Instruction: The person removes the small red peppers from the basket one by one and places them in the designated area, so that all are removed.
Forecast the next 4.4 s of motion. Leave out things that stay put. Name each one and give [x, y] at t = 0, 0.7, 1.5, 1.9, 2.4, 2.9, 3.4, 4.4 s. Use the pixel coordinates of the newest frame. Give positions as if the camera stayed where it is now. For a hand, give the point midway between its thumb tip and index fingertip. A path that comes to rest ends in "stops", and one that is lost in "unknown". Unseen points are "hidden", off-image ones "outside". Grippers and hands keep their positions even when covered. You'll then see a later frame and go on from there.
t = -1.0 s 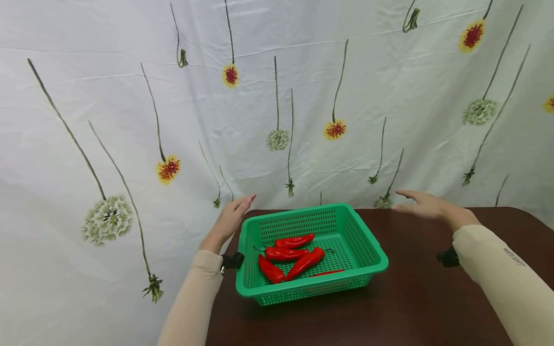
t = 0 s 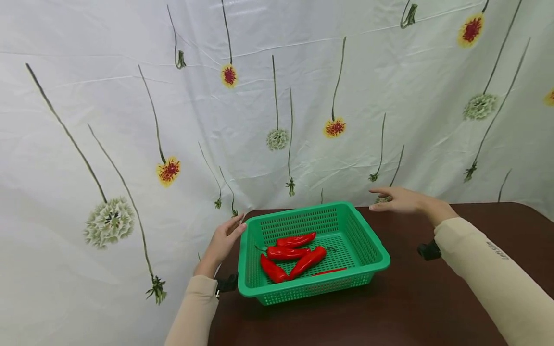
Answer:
left hand: [235, 218] [239, 228] [240, 237] [240, 239] stops
right hand: [358, 198] [344, 202] [326, 212] [320, 217] [316, 224] [308, 231] [308, 237] [306, 250]

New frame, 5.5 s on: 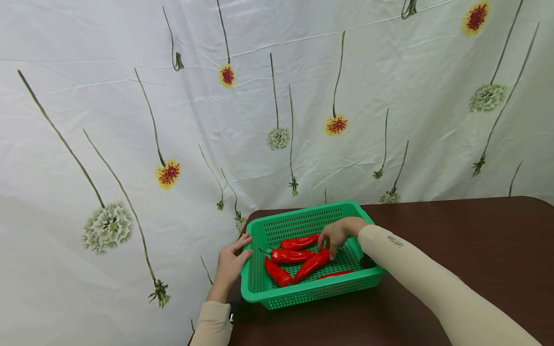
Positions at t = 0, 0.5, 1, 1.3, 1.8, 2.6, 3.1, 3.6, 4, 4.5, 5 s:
red pepper: [313, 264] [312, 265] [313, 264] [315, 264] [314, 263] [313, 256] [318, 246] [325, 231] [330, 218] [345, 210] [365, 204]
right hand: [312, 256] [314, 257] [314, 256] [315, 255] [315, 254] [315, 247] [319, 237] [325, 225] [333, 216] [350, 210] [371, 207]

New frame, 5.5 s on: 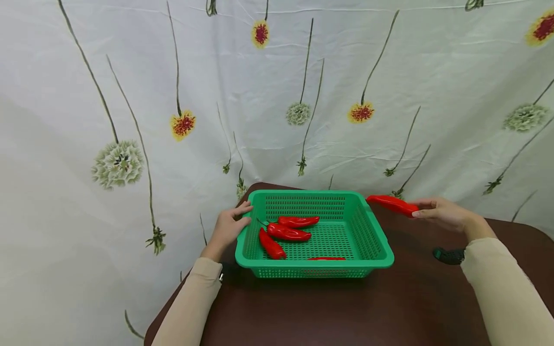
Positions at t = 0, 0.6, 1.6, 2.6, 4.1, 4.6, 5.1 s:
red pepper: [394, 204] [405, 217] [417, 238] [423, 246] [425, 248] [439, 252] [439, 252]
right hand: [396, 210] [408, 223] [418, 242] [420, 245] [422, 245] [427, 232] [402, 212]

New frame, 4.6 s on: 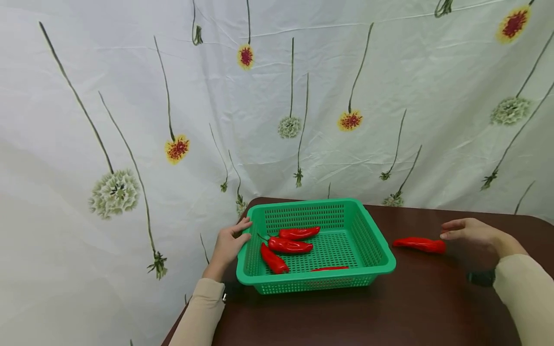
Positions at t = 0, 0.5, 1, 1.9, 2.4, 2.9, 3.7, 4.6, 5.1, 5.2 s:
right hand: [429, 231] [401, 213] [371, 204] [324, 223] [315, 239] [320, 249] [324, 265] [328, 270] stops

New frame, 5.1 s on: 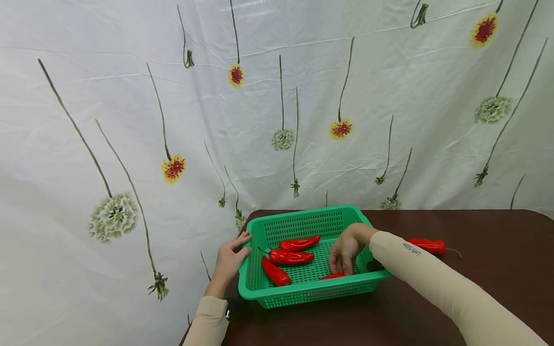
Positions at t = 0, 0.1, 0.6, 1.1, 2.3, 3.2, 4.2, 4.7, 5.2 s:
red pepper: [331, 278] [330, 276] [327, 272] [328, 261] [357, 236] [389, 228] [416, 246] [420, 253] [423, 256]
right hand: [331, 276] [330, 275] [326, 267] [327, 256] [355, 235] [390, 227] [416, 244] [421, 252] [425, 254]

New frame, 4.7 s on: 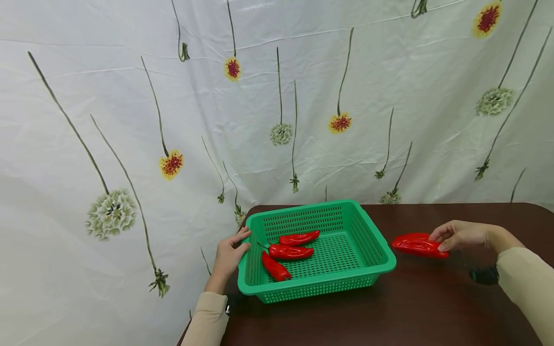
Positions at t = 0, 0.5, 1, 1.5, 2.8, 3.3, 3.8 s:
right hand: [421, 247] [425, 249] [426, 250] [427, 248] [395, 217] [358, 205] [327, 208]

